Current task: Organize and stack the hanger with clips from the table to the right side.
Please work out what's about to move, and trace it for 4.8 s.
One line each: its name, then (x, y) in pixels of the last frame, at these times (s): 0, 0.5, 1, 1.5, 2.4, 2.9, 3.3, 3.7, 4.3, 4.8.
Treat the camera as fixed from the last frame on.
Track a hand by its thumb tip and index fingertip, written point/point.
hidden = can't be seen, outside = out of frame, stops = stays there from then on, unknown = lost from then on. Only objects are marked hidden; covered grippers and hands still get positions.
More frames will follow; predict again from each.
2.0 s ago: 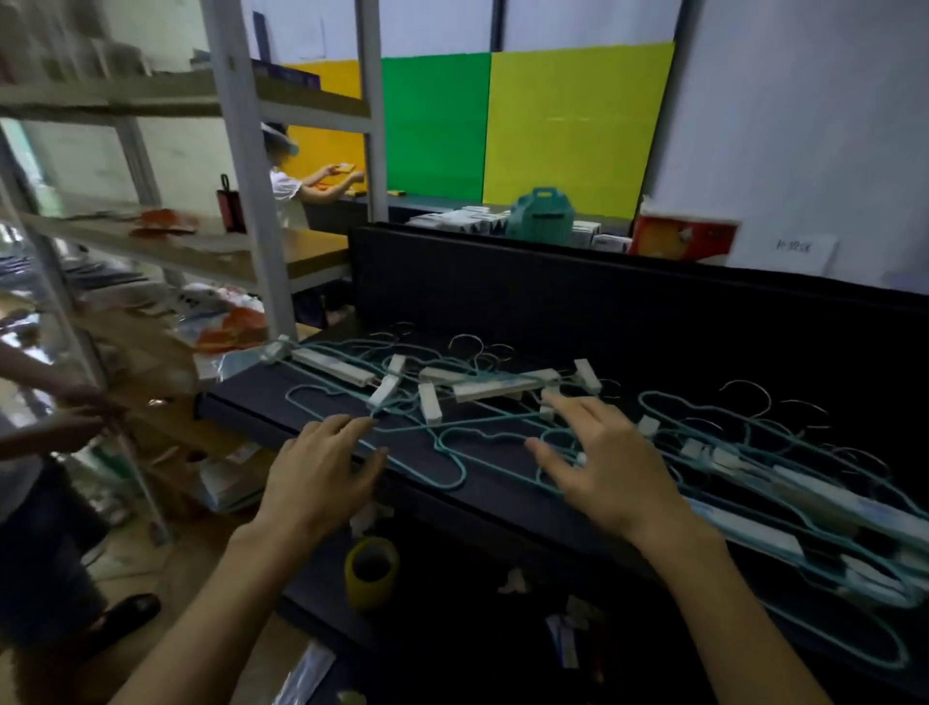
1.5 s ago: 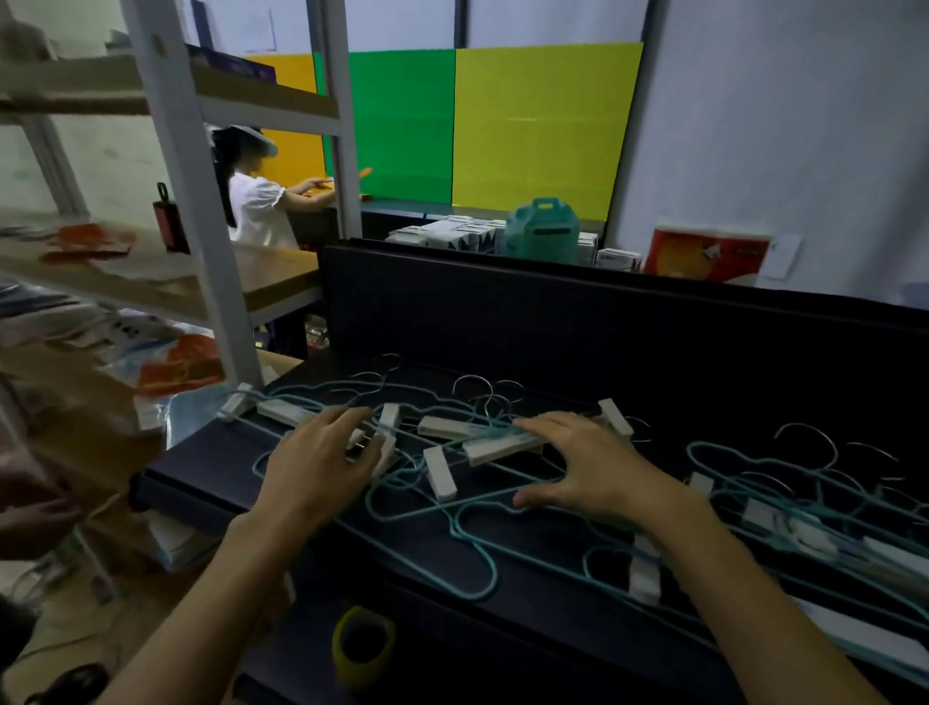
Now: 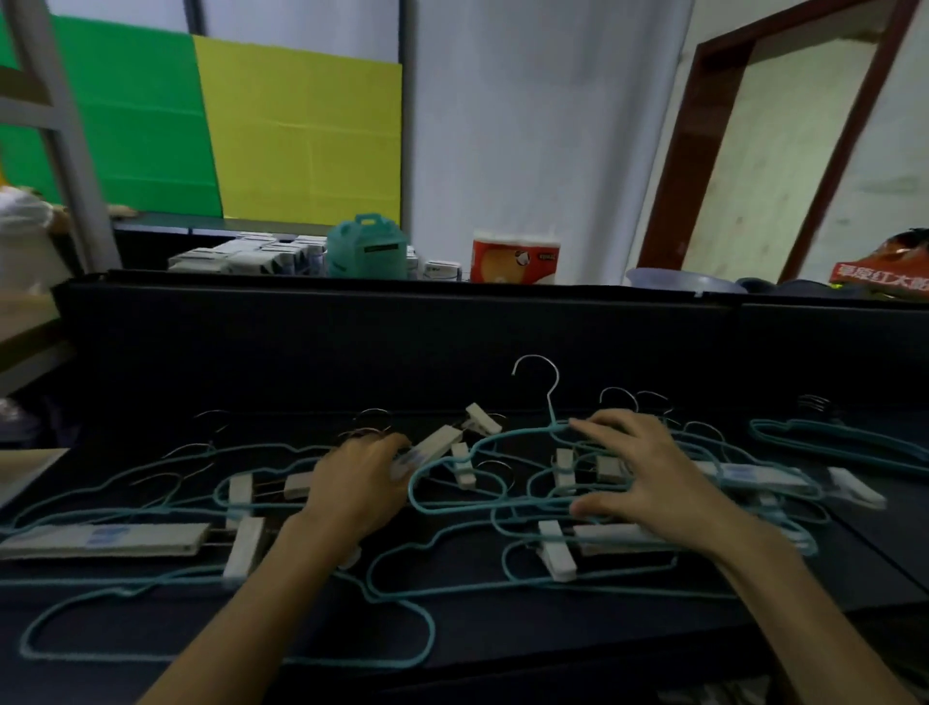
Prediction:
white clip hanger: (392, 470) (395, 440) (543, 410) (776, 473) (855, 411) (806, 367) (791, 359) (807, 365) (902, 413) outside
teal hanger: (555, 465) (555, 464) (704, 506) outside outside (917, 451) (868, 444) stops
left hand: (428, 457)/(412, 431) (412, 436)/(403, 407) (549, 423)/(551, 393) (790, 488)/(794, 458) (865, 416)/(865, 390) (816, 371)/(815, 347) (803, 364)/(799, 341) (818, 369)/(816, 347) (914, 417)/(921, 393) outside
right hand: (566, 507)/(562, 411) (570, 498)/(559, 408) (714, 558)/(733, 456) outside outside outside (893, 454)/(877, 414) (885, 453)/(869, 417) outside outside

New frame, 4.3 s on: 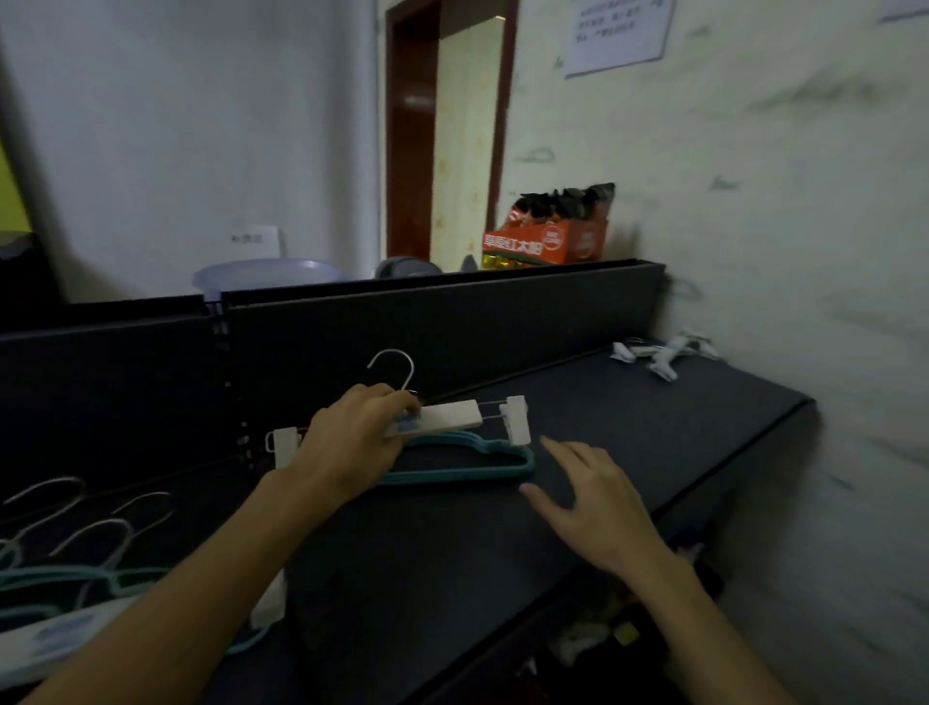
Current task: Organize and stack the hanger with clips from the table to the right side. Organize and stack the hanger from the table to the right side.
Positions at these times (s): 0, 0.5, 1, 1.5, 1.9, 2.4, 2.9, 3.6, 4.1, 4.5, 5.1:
white clip hanger: (404, 423) (705, 482) (829, 508) (785, 402) (715, 360) (685, 349) (686, 347) (691, 347) (691, 347) hidden hidden
left hand: (409, 427)/(421, 392) (724, 484)/(727, 457) (847, 516)/(852, 490) (796, 401)/(803, 388) (717, 361)/(725, 350) (693, 348)/(692, 337) (697, 343)/(691, 333) (670, 377)/(643, 365) (649, 477)/(615, 463) outside unknown
right hand: (522, 482)/(538, 427) (897, 585)/(900, 545) outside (905, 474)/(919, 444) (805, 396)/(810, 374) (758, 363)/(752, 340) (750, 357)/(739, 333) (699, 357)/(682, 330) (686, 430)/(655, 393) outside/(658, 641) outside

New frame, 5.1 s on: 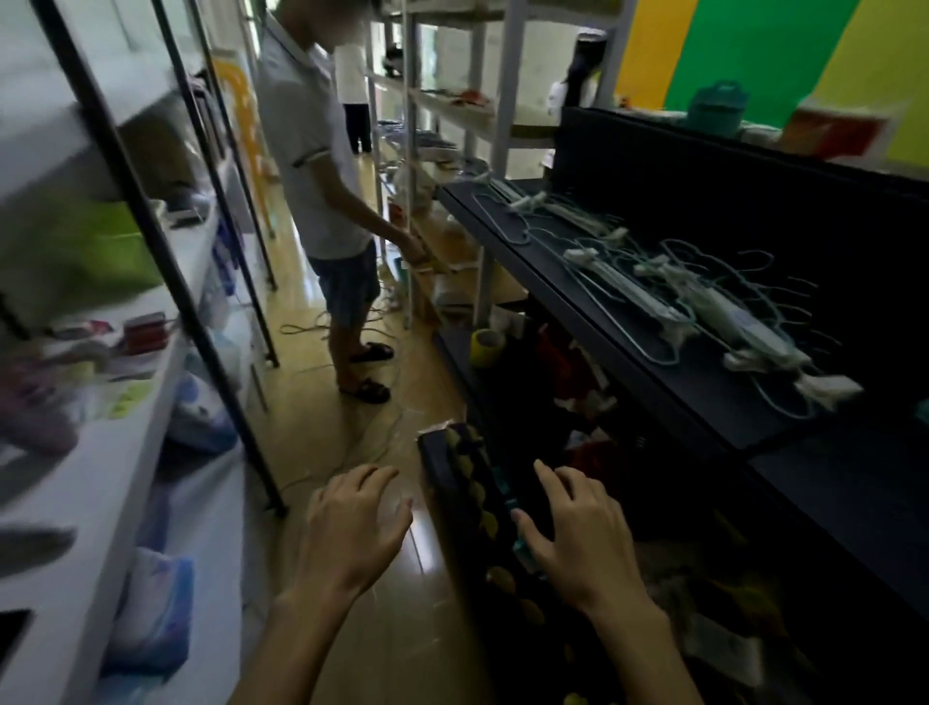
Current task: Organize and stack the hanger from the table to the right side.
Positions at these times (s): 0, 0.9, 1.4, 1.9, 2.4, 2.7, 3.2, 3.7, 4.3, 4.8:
teal hanger: hidden hidden hidden (582, 226) (582, 226) (582, 226) (576, 216) (578, 176) (583, 199) (593, 285)
teal hanger: hidden hidden (507, 201) (507, 201) (507, 201) (507, 201) (506, 198) (517, 181) (570, 203) (597, 262)
left hand: (408, 503)/(393, 480) (379, 290)/(377, 284) (433, 219)/(438, 220) (501, 188)/(507, 183) (508, 177)/(526, 185) (494, 184)/(524, 183) (493, 192)/(524, 179) (499, 176)/(532, 165) (539, 202)/(584, 192) (550, 265)/(625, 247)
right hand: (515, 506)/(537, 450) (431, 295)/(450, 273) (475, 214)/(501, 191) (553, 194)/(587, 178) (552, 206)/(598, 204) (548, 219)/(594, 214) (545, 211)/(587, 198) (550, 183)/(590, 148) (559, 205)/(612, 172) (562, 285)/(657, 263)

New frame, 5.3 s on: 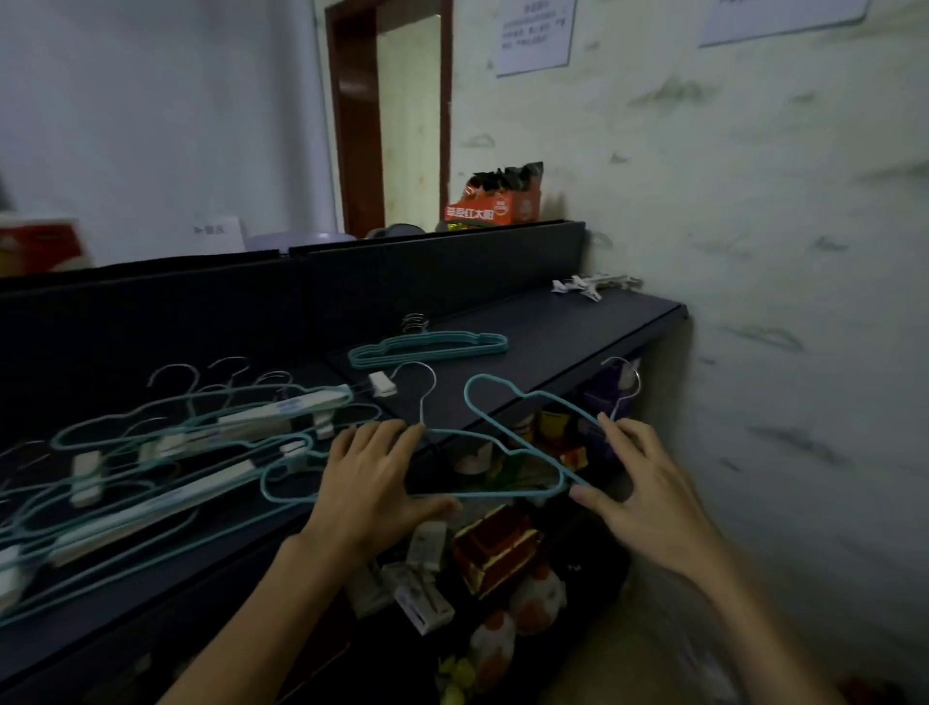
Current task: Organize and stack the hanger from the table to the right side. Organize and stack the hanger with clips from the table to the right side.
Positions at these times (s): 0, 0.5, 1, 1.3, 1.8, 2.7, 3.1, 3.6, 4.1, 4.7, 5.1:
teal hanger: (592, 454) (590, 351) (495, 321) (468, 310) (463, 316) (436, 332) (443, 333) hidden hidden hidden hidden
teal hanger: (417, 464) (445, 344) (349, 327) (326, 317) (300, 319) (341, 303) (403, 309) (435, 336) (439, 340) (448, 341) (448, 341)
left hand: (461, 498)/(415, 444) (486, 364)/(449, 329) (399, 325)/(352, 303) (379, 316)/(326, 288) (354, 321)/(298, 290) (382, 312)/(335, 271) (433, 321)/(398, 280) (462, 345)/(433, 318) (464, 348)/(435, 318) (436, 382)/(395, 361) outside
right hand: (569, 486)/(600, 408) (570, 374)/(597, 324) (488, 341)/(494, 303) (463, 331)/(463, 295) (457, 335)/(452, 299) (432, 355)/(422, 320) (485, 311)/(484, 289) (515, 313)/(512, 296) (509, 311)/(502, 293) (447, 343)/(428, 312) (441, 564)/(378, 523)

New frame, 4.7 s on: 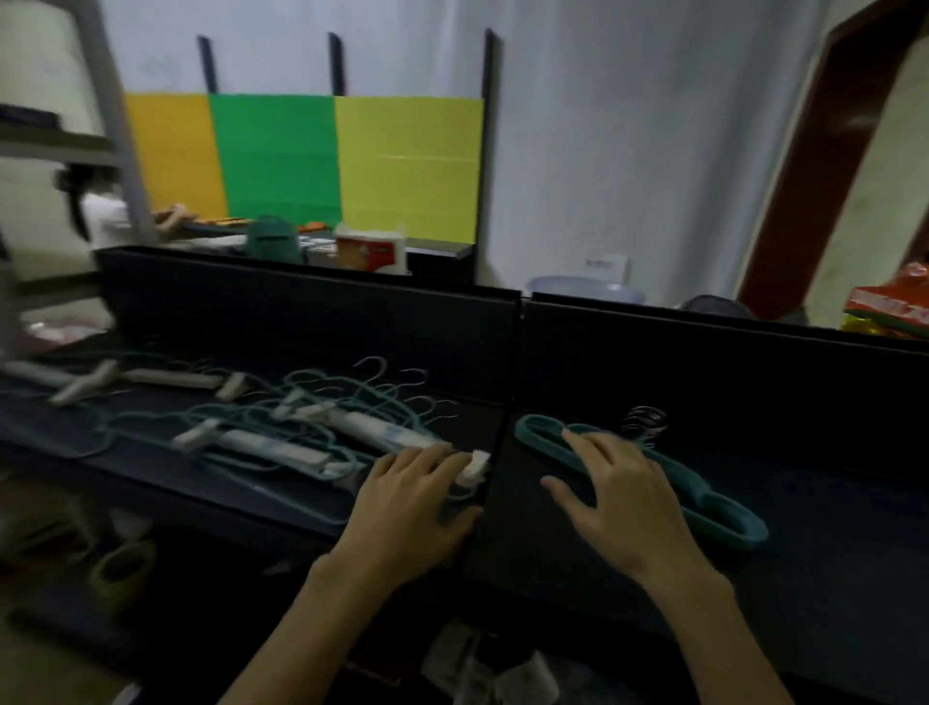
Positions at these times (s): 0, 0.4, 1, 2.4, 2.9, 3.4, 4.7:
white clip hanger: (36, 374) (36, 374) (36, 374) (36, 374) (42, 374) (26, 353) (134, 375)
teal hanger: (51, 426) (51, 426) (51, 426) (51, 426) (51, 426) (50, 417) (106, 490)
left hand: (482, 507)/(473, 451) outside/(102, 703) outside (12, 379)/(27, 355) (47, 375)/(74, 361) (30, 357)/(54, 342) (136, 385)/(161, 367)
right hand: (542, 470)/(562, 417) (213, 702)/(244, 592) (43, 617)/(75, 545) (89, 365)/(130, 338) (82, 379)/(127, 354) outside/(69, 386) (34, 503)/(140, 455)

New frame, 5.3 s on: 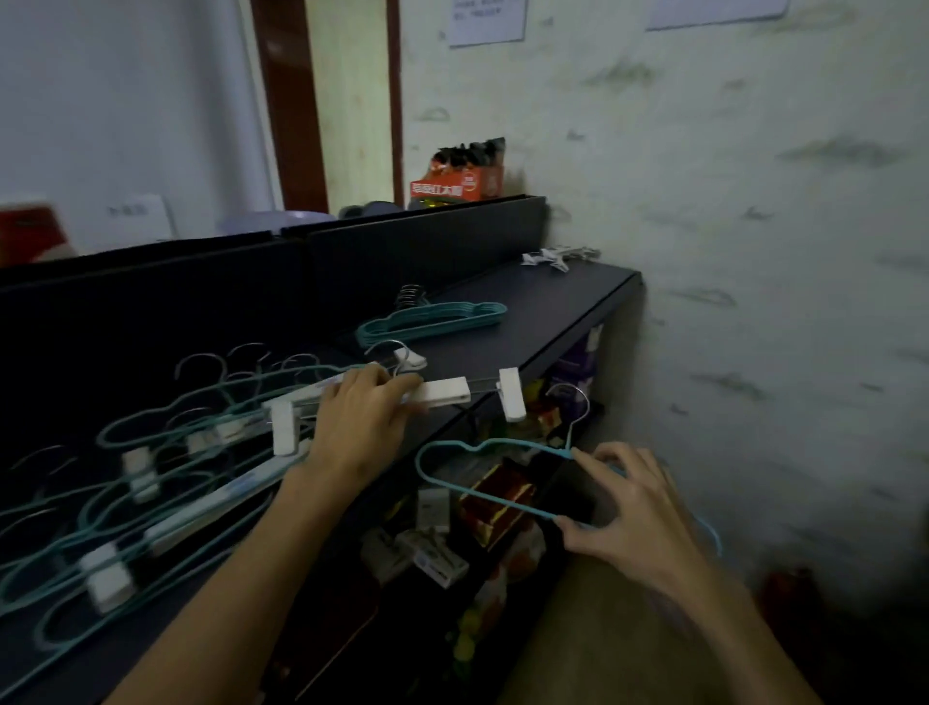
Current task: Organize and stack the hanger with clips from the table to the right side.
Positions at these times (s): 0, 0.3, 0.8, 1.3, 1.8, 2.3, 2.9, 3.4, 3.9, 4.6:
white clip hanger: (396, 397) (457, 341) (498, 316) (472, 305) (383, 281) (363, 275) (368, 276) (441, 276) (568, 282) (594, 270)
teal hanger: (563, 486) (591, 437) (595, 392) (552, 359) (465, 325) (423, 332) (419, 336) (411, 344) stops
left hand: (415, 400)/(417, 370) (477, 344)/(475, 322) (515, 317)/(509, 297) (486, 303)/(473, 286) (397, 278)/(384, 261) (376, 273)/(363, 258) (383, 275)/(369, 258) (454, 275)/(443, 259) (580, 283)/(570, 269) (602, 271)/(597, 259)
right hand: (556, 519)/(569, 453) (582, 452)/(596, 407) (605, 389)/(606, 356) (581, 349)/(567, 321) (493, 312)/(477, 286) (447, 313)/(435, 289) (442, 317)/(431, 293) (510, 300)/(505, 283) (636, 300)/(632, 288) (652, 280)/(650, 271)

